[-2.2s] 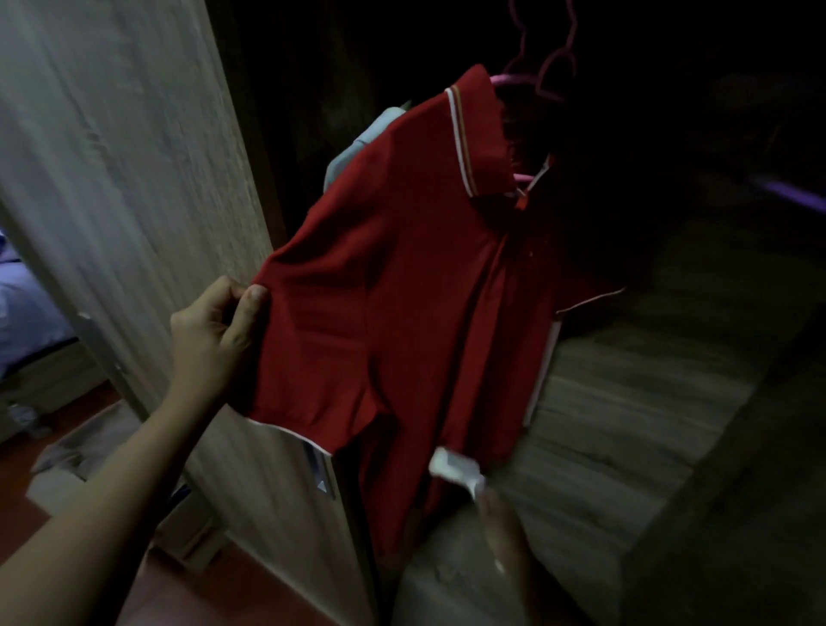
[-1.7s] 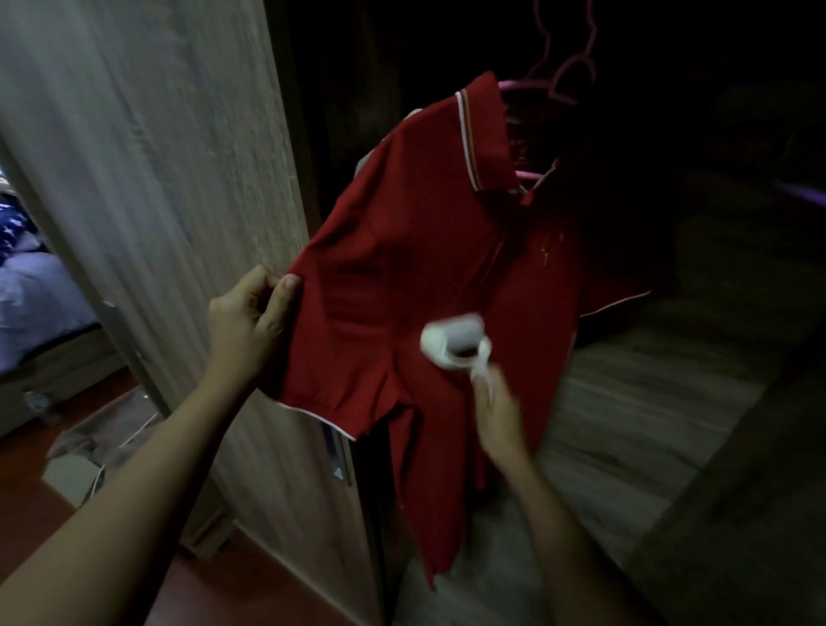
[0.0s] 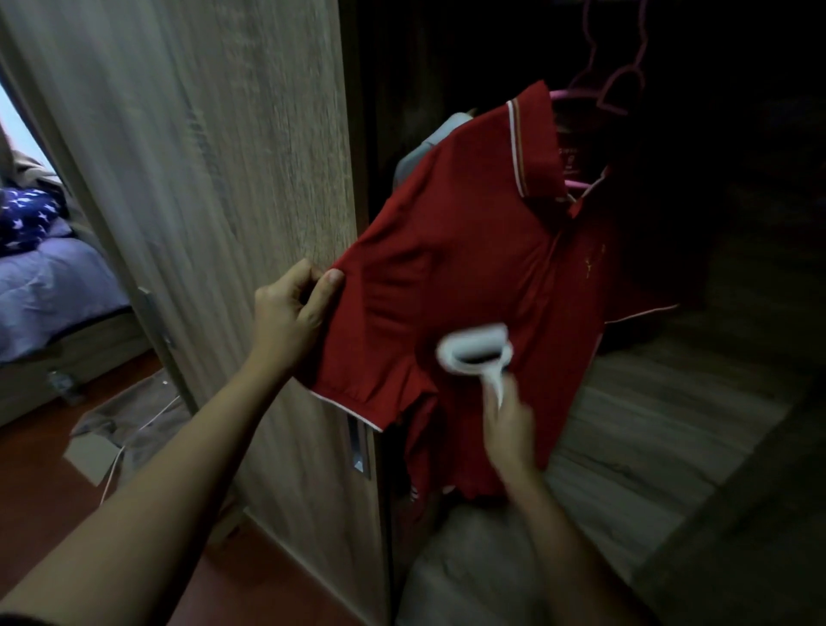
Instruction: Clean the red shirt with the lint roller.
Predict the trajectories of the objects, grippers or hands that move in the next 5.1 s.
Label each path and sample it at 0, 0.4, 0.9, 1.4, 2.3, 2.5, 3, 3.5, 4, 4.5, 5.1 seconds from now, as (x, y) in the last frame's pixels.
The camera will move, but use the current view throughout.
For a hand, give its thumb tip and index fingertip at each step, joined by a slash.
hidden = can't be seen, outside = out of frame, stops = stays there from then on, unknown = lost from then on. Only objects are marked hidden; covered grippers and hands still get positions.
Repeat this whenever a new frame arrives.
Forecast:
red polo shirt with white trim: (490, 297) (484, 298) (479, 297) (479, 298) (466, 299) (469, 300) (469, 300) (472, 301) (481, 307) (540, 327) (592, 211)
white lint roller: (476, 352) (455, 371) (578, 269) (473, 394) (464, 235) (503, 229) (515, 263) (532, 238) (473, 432) (612, 520) hidden
left hand: (334, 267)/(321, 298) (332, 270)/(322, 300) (335, 271)/(320, 301) (331, 269)/(320, 299) (332, 271)/(321, 302) (333, 270)/(323, 299) (331, 270)/(321, 300) (330, 271)/(321, 300) (333, 272)/(323, 304) (454, 447)/(423, 456) outside
right hand: (499, 355)/(502, 354) (462, 408)/(467, 409) (587, 299)/(577, 308) (497, 377)/(491, 380) (481, 276)/(472, 285) (517, 265)/(501, 275) (509, 309)/(500, 316) (535, 277)/(530, 280) (487, 444)/(499, 440) (644, 550)/(649, 556) unknown

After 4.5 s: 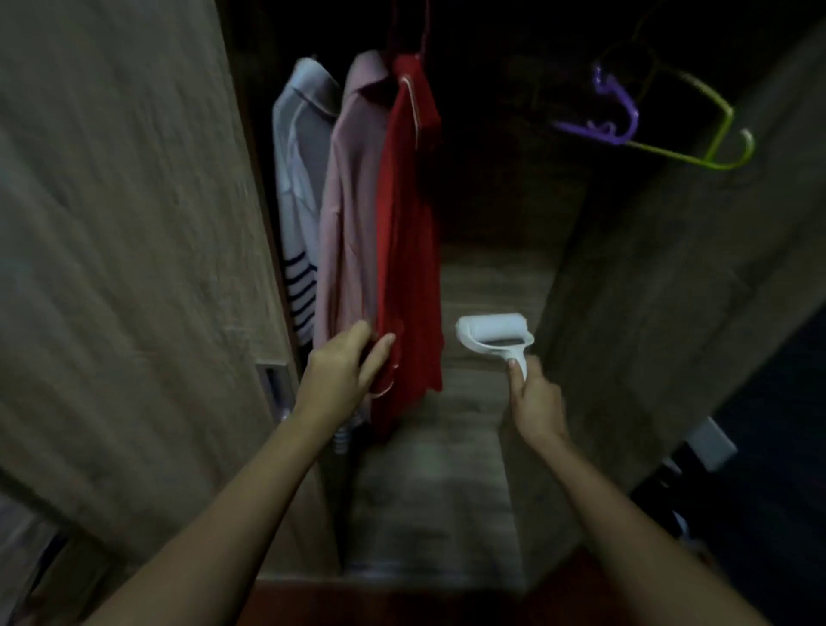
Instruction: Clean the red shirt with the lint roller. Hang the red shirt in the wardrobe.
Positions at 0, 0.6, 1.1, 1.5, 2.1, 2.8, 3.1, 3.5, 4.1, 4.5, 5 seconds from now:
red polo shirt with white trim: (407, 245) outside stops
white lint roller: (497, 336) outside hidden hidden hidden hidden hidden hidden hidden hidden hidden
left hand: (386, 336)/(363, 355) (779, 622)/(758, 561) outside outside outside outside outside outside outside outside outside
right hand: (512, 360)/(514, 366) outside unknown

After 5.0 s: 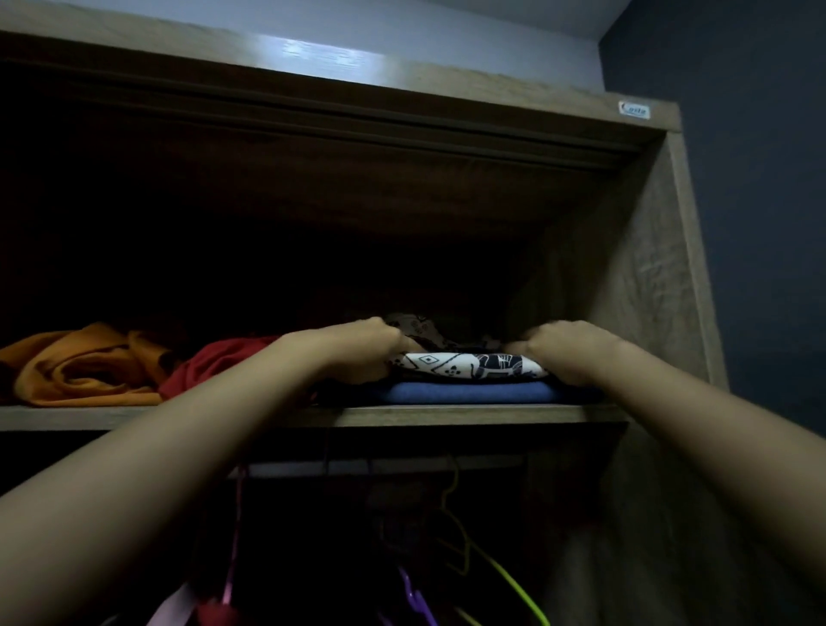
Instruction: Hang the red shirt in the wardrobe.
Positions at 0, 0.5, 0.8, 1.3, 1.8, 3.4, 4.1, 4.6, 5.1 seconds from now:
folded black-and-white patterned cloth: (465, 364) (490, 354) (475, 363) (498, 357) (486, 363) (475, 380) stops
red polo shirt with yellow trim: (226, 361) (226, 361) (253, 367) (237, 375) (254, 363) outside hidden hidden hidden
left hand: (395, 363)/(424, 361) (289, 380)/(315, 310) (266, 385)/(284, 338) (297, 384)/(282, 357) (286, 401)/(313, 322) outside outside unknown
right hand: (536, 363)/(501, 352) (390, 440)/(377, 332) (366, 454)/(354, 352) (371, 387)/(352, 349) (363, 439)/(348, 359) (290, 352)/(405, 131) unknown

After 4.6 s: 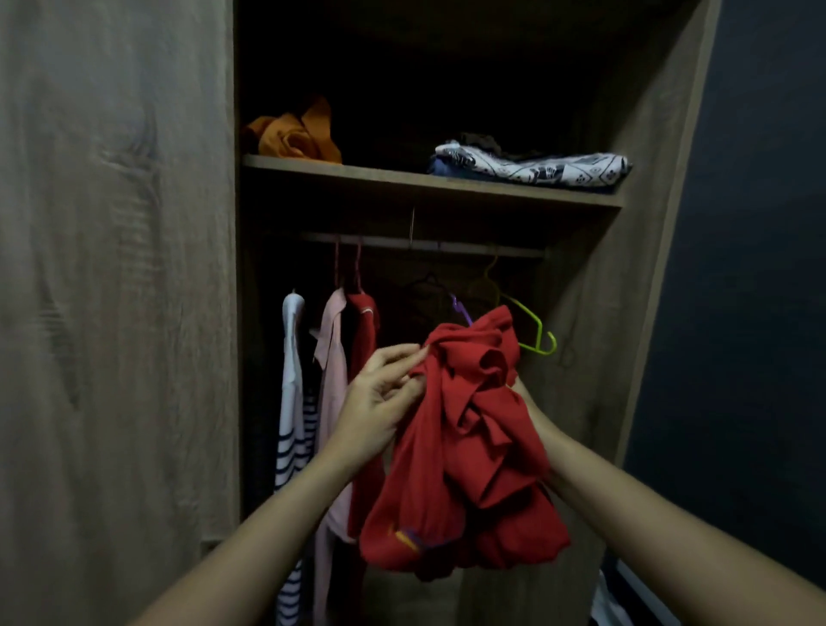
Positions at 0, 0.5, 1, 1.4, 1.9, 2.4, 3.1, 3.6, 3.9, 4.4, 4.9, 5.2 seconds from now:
red polo shirt with yellow trim: (465, 452) (428, 500) (442, 509) (402, 539) (471, 578) (529, 505) (525, 476) (488, 529) (496, 510) (505, 542) (545, 586) (524, 605)
purple plastic hanger: (460, 307) (460, 307) (460, 307) (460, 307) (460, 307) (460, 307) (451, 306) (397, 390) (370, 410) (435, 397) (472, 411) (510, 438)
left hand: (423, 382)/(428, 343) (429, 336)/(439, 335) (439, 313)/(444, 310) (370, 363)/(388, 357) (364, 416)/(404, 404) (446, 307)/(432, 298) (466, 321)/(466, 302) (364, 414)/(365, 415) (315, 426)/(313, 412) (385, 418)/(385, 385) (417, 579)/(439, 523) (383, 546)/(391, 483)
right hand: (456, 369)/(461, 367) (468, 355)/(486, 335) (463, 416)/(477, 369) (552, 424)/(522, 408) (569, 425)/(525, 413) (537, 376)/(511, 360) (552, 364)/(527, 350) (511, 408)/(496, 387) (516, 393)/(507, 361) (458, 385)/(479, 384) (499, 395)/(515, 395) (531, 424)/(537, 423)

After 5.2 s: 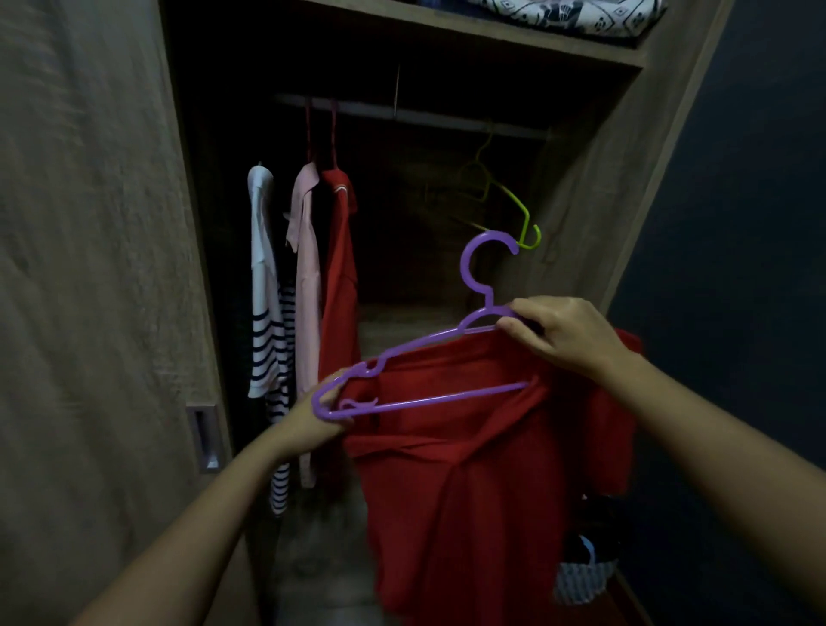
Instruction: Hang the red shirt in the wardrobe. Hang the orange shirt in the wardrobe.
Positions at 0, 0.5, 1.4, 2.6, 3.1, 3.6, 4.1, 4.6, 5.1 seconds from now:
red polo shirt with yellow trim: (478, 478) (447, 475) (388, 459) (411, 292) (414, 253) (407, 268) (436, 243) stops
purple plastic hanger: (484, 338) (456, 340) (410, 305) (433, 183) (436, 132) (419, 148) hidden hidden hidden
left hand: (354, 428)/(366, 376) (391, 367)/(388, 323) (302, 323)/(310, 295) (469, 264)/(447, 236) (469, 208)/(449, 179) (461, 222)/(440, 193) outside outside outside
right hand: (502, 321)/(510, 322) (479, 321)/(484, 330) (494, 310)/(478, 302) (432, 207)/(426, 202) (434, 153)/(425, 155) (421, 168)/(414, 171) (425, 45)/outside (416, 50)/outside (406, 20)/outside

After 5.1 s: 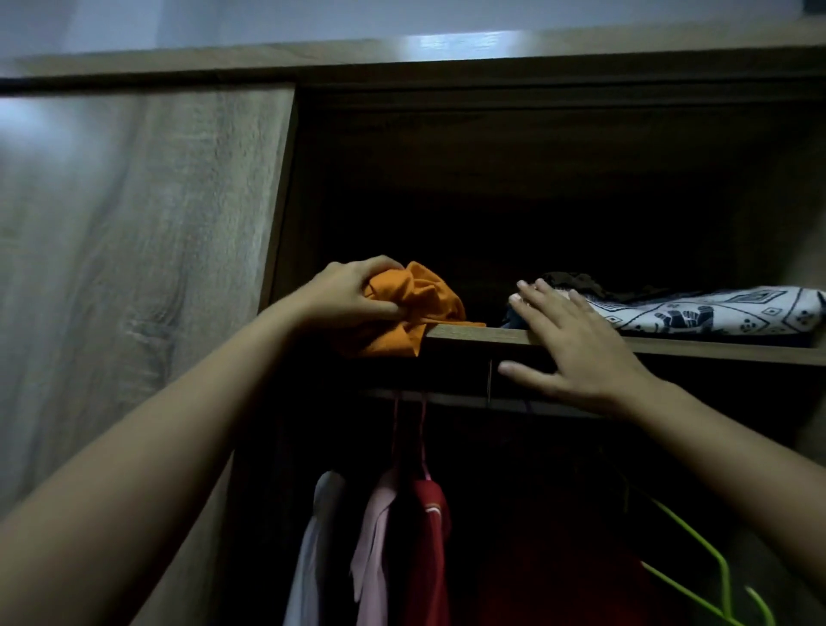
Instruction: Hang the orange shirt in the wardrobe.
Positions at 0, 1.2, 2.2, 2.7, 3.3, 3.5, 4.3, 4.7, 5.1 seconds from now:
orange polo shirt: (407, 306) outside outside outside hidden hidden outside hidden hidden
left hand: (403, 308)/(409, 259) outside (517, 603)/outside (396, 563)/(405, 623) outside outside outside outside outside
right hand: (497, 351)/(510, 286) outside outside outside outside outside outside outside outside

